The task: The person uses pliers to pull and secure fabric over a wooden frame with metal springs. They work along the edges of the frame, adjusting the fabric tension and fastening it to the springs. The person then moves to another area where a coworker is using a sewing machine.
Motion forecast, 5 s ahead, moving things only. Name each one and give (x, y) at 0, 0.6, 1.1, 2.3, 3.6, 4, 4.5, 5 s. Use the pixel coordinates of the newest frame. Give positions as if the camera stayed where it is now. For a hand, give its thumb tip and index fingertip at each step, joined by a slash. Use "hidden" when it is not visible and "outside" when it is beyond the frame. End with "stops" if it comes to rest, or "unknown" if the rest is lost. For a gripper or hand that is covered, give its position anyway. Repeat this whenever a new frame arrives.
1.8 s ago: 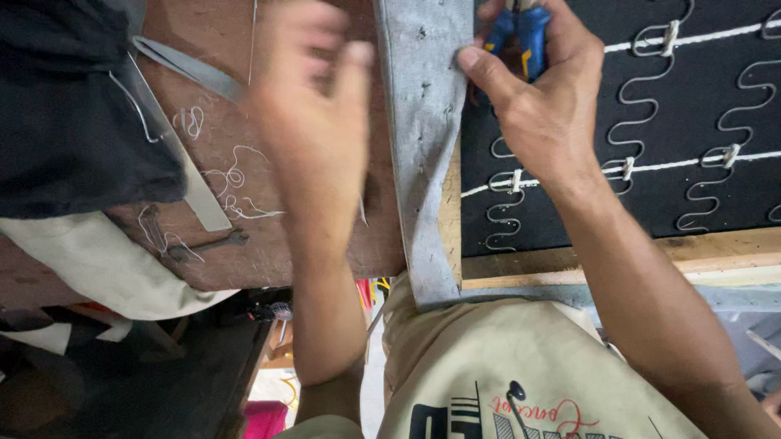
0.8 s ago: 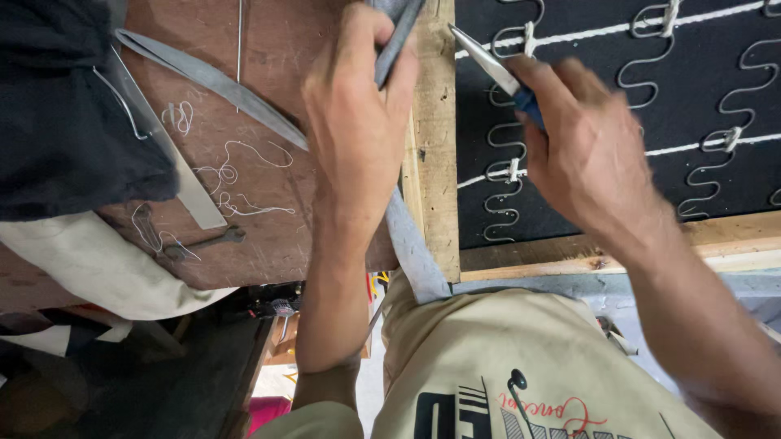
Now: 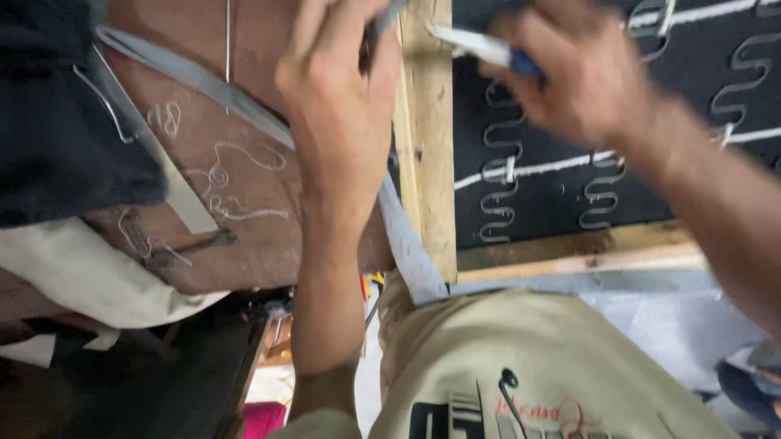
blue-handled needle-nose pliers: (512, 59) (496, 190) (526, 93) (487, 42) (519, 84) (534, 67) (559, 85) (557, 85)
gray upholstery fabric: (381, 61) (390, 100) (394, 73) (379, 64) (411, 71) (411, 53) (415, 19) (433, 5)
left hand: (393, 28)/outside (414, 174)/(425, 155) (412, 35)/outside (408, 11)/(401, 23) outside outside outside outside
right hand: (487, 54)/(496, 25) (500, 215)/(475, 159) (525, 139)/(513, 105) (477, 65)/(487, 33) (508, 117)/(496, 89) (513, 94)/(510, 76) (531, 104)/(531, 78) (533, 103)/(533, 75)

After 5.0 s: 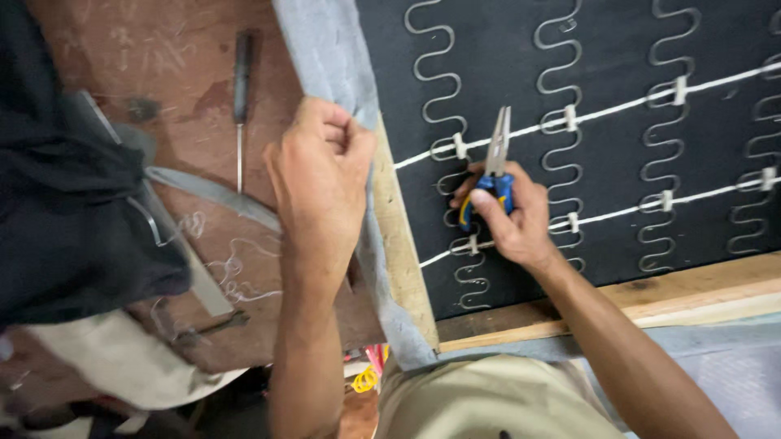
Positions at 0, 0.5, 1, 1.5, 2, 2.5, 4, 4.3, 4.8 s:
blue-handled needle-nose pliers: (493, 176) (496, 175) (481, 168) (417, 151) (431, 141) (427, 146) hidden hidden hidden
gray upholstery fabric: (356, 152) (358, 172) (359, 166) (334, 167) (337, 162) (334, 166) hidden (362, 187) (359, 179)
left hand: (358, 126)/(349, 125) (289, 106)/(276, 103) (376, 156)/(332, 129) (338, 129)/(330, 114) (360, 136)/(345, 130) (349, 135)/(332, 127) unknown
right hand: (475, 191)/(472, 169) (475, 190)/(473, 170) (466, 191)/(458, 170) (424, 185)/(412, 180) (417, 160)/(437, 148) (424, 174)/(419, 156) (441, 239)/(443, 210) (433, 226)/(437, 198) (430, 182)/(432, 159)

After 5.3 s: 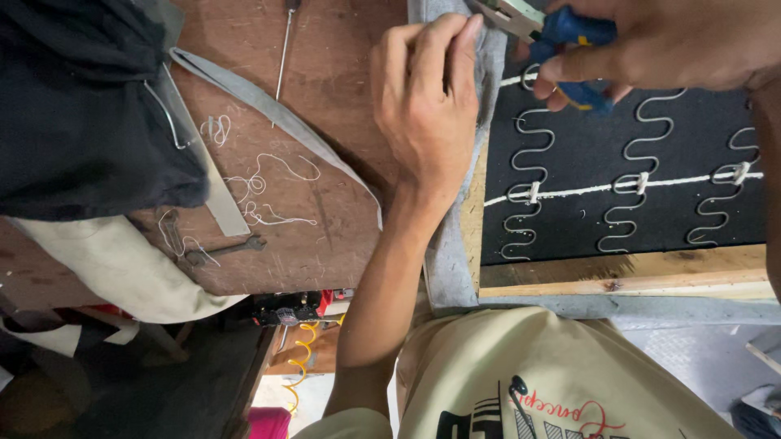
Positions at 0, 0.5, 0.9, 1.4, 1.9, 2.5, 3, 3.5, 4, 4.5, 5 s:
blue-handled needle-nose pliers: (545, 29) (528, 69) (545, 145) (590, 73) (553, 25) (535, 22) outside outside (576, 46) (577, 84) (579, 88)
gray upholstery fabric: (470, 104) (475, 100) (455, 103) (437, 89) (440, 89) (442, 79) (438, 79) (440, 78) (460, 75) (451, 88) (445, 84)
left hand: (477, 27)/(462, 21) (474, 43)/(440, 8) (384, 101)/(387, 76) (452, 46)/(444, 34) (464, 9)/outside (469, 1)/outside outside outside outside outside outside
right hand: (544, 74)/(538, 56) (515, 89)/(530, 58) (553, 167)/(541, 131) (581, 115)/(570, 91) (556, 78)/(546, 58) (501, 37)/(524, 22) (544, 34)/(533, 23) (503, 1)/outside (561, 80)/(553, 51) (561, 111)/(555, 85) (563, 117)/(556, 89)

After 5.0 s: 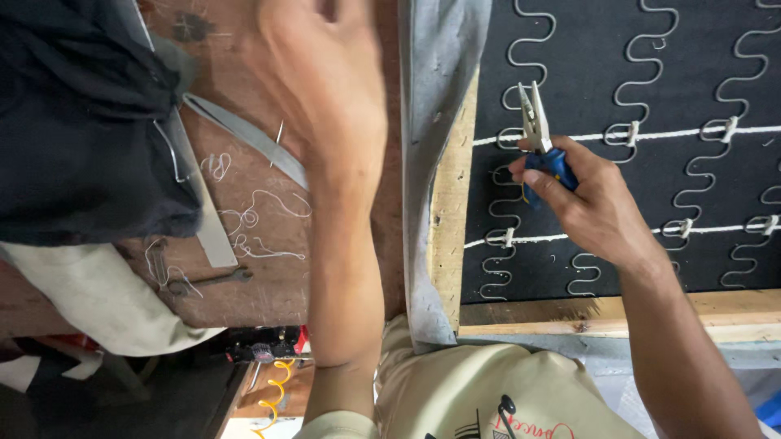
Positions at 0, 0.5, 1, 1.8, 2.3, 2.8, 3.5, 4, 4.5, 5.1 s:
blue-handled needle-nose pliers: (542, 151) (517, 55) (513, 26) (561, 104) (566, 75) (530, 4) (534, 33) (554, 72) (547, 11) outside
gray upholstery fabric: (430, 140) (417, 145) (419, 140) (445, 152) (439, 144) (415, 144) (422, 140) (424, 140) (416, 149) (406, 161)
left hand: outside (434, 15)/outside (460, 0)/outside outside outside outside outside outside unknown
right hand: (529, 174)/(524, 150) (519, 99)/(502, 81) (494, 45)/(505, 53) (548, 124)/(542, 105) (552, 110)/(546, 89) (519, 40)/(512, 19) (529, 63)/(528, 47) (543, 94)/(533, 80) (541, 65)/(525, 43) outside

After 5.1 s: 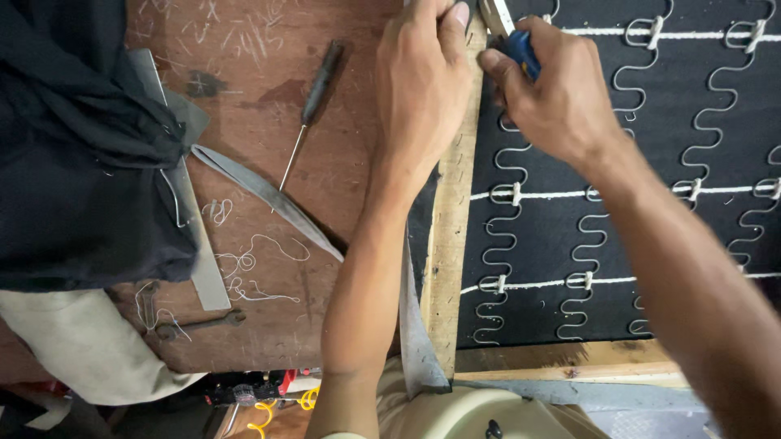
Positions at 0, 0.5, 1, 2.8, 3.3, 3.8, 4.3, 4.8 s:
blue-handled needle-nose pliers: (510, 40) (543, 113) (554, 110) (567, 66) (561, 83) (556, 94) (532, 23) outside
gray upholstery fabric: (410, 213) (421, 200) (424, 189) hidden hidden (417, 183) (412, 230) (410, 227)
left hand: (461, 5)/(457, 4) outside outside unknown
right hand: (489, 56)/(500, 54) (542, 139)/(535, 114) (548, 132)/(540, 97) (561, 100)/(558, 84) (555, 114)/(549, 98) (551, 124)/(546, 115) (523, 58)/(541, 50) (537, 35)/(544, 9)

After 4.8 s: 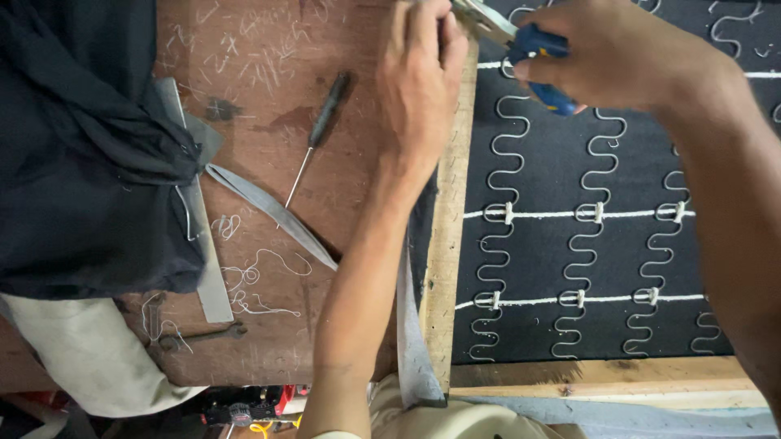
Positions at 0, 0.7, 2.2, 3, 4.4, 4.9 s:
blue-handled needle-nose pliers: (519, 43) (520, 51) (529, 84) (507, 48) (501, 38) (561, 193)
gray upholstery fabric: (408, 244) (413, 245) (412, 226) (406, 231) (419, 238) (438, 206)
left hand: (449, 24)/(441, 9) (455, 33)/(440, 4) (461, 40)/(455, 23) outside outside (488, 74)/(490, 19)
right hand: (519, 73)/(526, 51) (535, 80)/(543, 79) (533, 115)/(542, 106) (509, 69)/(492, 87) (487, 56)/(518, 55) (545, 211)/(568, 216)

